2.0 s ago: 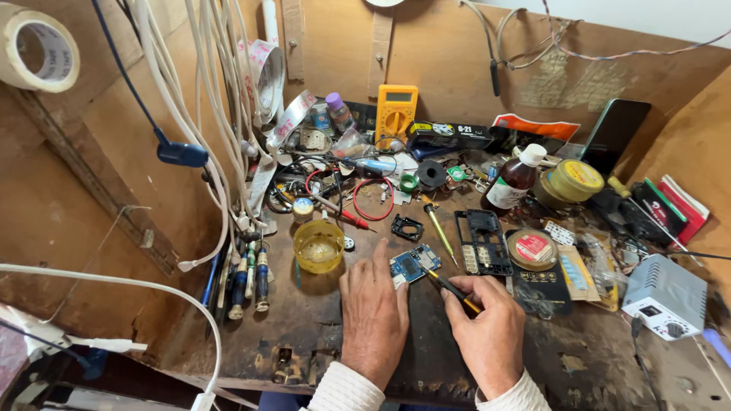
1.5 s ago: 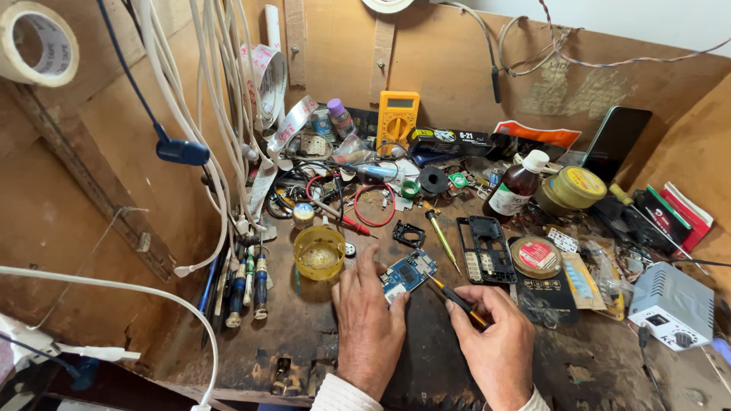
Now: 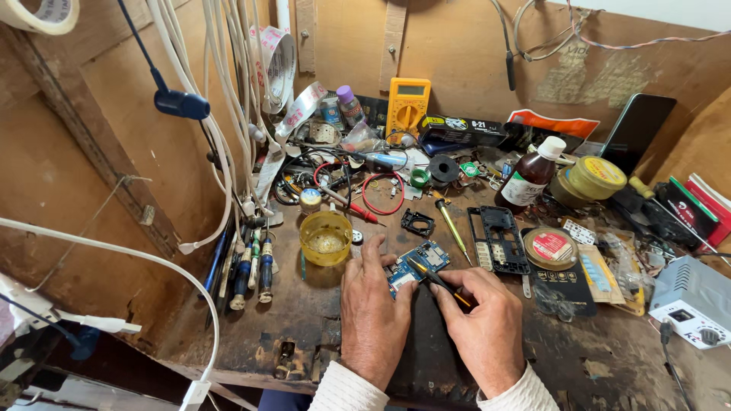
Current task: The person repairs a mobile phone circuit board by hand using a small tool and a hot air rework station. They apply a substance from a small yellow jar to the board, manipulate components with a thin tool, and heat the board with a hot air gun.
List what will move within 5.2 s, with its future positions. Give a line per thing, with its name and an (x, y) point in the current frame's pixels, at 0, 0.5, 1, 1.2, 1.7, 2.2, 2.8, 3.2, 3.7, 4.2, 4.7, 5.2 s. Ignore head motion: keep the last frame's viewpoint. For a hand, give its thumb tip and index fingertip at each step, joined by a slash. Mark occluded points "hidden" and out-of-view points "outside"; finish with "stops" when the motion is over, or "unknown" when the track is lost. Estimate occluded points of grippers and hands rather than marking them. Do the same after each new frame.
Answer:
blue phone circuit board: (416, 266) (414, 267) (416, 267) (417, 266) (414, 268) (413, 267) (414, 267) (415, 267) (418, 267) (419, 269) (435, 263) (433, 260)
yellow and black precision screwdriver: (441, 283) (440, 286) (441, 288) (445, 290) (446, 290) (443, 286) (448, 285) (439, 280) (440, 281) (440, 281) (482, 280) (464, 283)
left hand: (409, 285)/(380, 233) (409, 286)/(379, 237) (409, 285)/(381, 238) (409, 286)/(383, 240) (407, 286)/(380, 241) (407, 285)/(379, 240) (407, 285)/(379, 240) (409, 286)/(381, 239) (411, 286)/(383, 240) (411, 287)/(383, 242) (425, 276)/(408, 231) (424, 277)/(405, 232)
right hand: (437, 288)/(444, 277) (435, 291)/(441, 277) (438, 290)/(444, 275) (443, 293)/(448, 280) (442, 293)/(447, 279) (442, 292)/(446, 277) (446, 285)/(448, 273) (448, 275)/(448, 272) (449, 277)/(449, 274) (454, 276)/(452, 274) (484, 288)/(478, 276) (460, 281)/(463, 270)

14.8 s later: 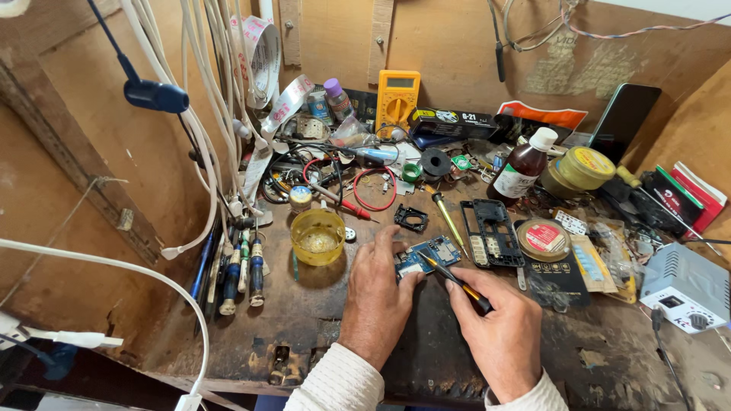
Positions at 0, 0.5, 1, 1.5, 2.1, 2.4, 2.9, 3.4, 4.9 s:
yellow and black precision screwdriver: (456, 281) (456, 283) (456, 284) (456, 287) (454, 285) (455, 283) (455, 288) (455, 291) (478, 271)
right hand: (454, 285)/(459, 267) (455, 287)/(458, 269) (454, 289)/(459, 271) (453, 290)/(456, 273) (450, 287)/(456, 271) (454, 286)/(459, 270) (449, 291)/(454, 273) (452, 294)/(457, 276) (484, 274)/(494, 271)

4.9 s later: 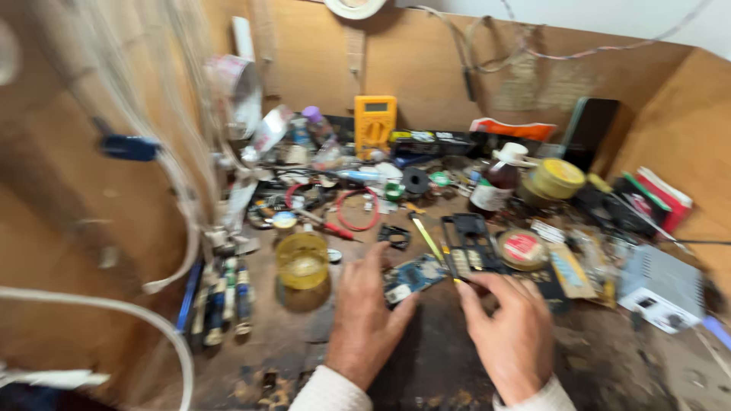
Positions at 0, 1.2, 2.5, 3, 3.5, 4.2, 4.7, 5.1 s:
left hand: (410, 297)/(382, 245) (230, 350)/(227, 323) (222, 342)/(213, 292) (227, 326)/(209, 305) (189, 336)/(179, 308) (204, 329)/(187, 331) (212, 368)/(205, 353) outside
right hand: (465, 286)/(474, 282) (292, 329)/(282, 315) (261, 334)/(244, 298) (260, 333)/(243, 303) (259, 339)/(249, 302) (255, 341)/(251, 302) (249, 340)/(235, 302) (245, 354)/(245, 302)

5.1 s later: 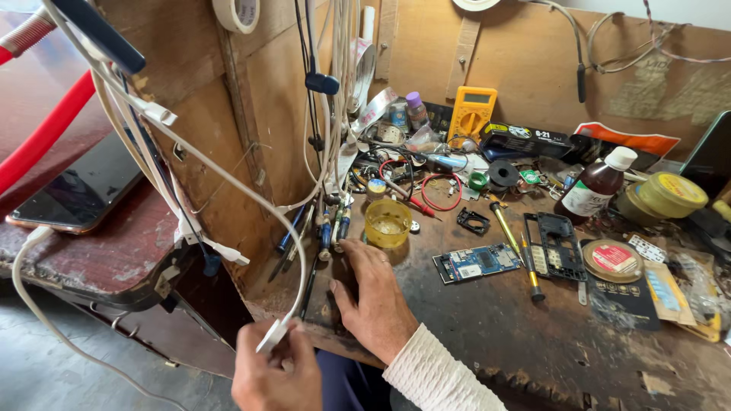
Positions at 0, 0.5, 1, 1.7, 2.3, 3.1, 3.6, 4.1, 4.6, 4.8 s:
black tweezers: (308, 291) (311, 330) (459, 251) (518, 230) (541, 229) (549, 269) (555, 281) (567, 272) (552, 271) (534, 267)
left hand: (296, 330)/(288, 330) (294, 373)/(286, 395) (436, 298)/(419, 310) (503, 189)/(516, 190) (507, 197)/(522, 201) (491, 196)/(474, 196) (467, 209)/(459, 201) (532, 236)/(532, 250) (492, 271)/(477, 225) (481, 281)/(470, 232)
right hand: (338, 284)/(346, 242) (356, 289)/(366, 258) (472, 256)/(453, 256) (534, 249)/(534, 253) (576, 242)/(547, 250) (561, 279)/(547, 277) (564, 290)/(565, 284) (559, 266)/(571, 260) (561, 285)/(572, 294) (542, 280)/(554, 289)

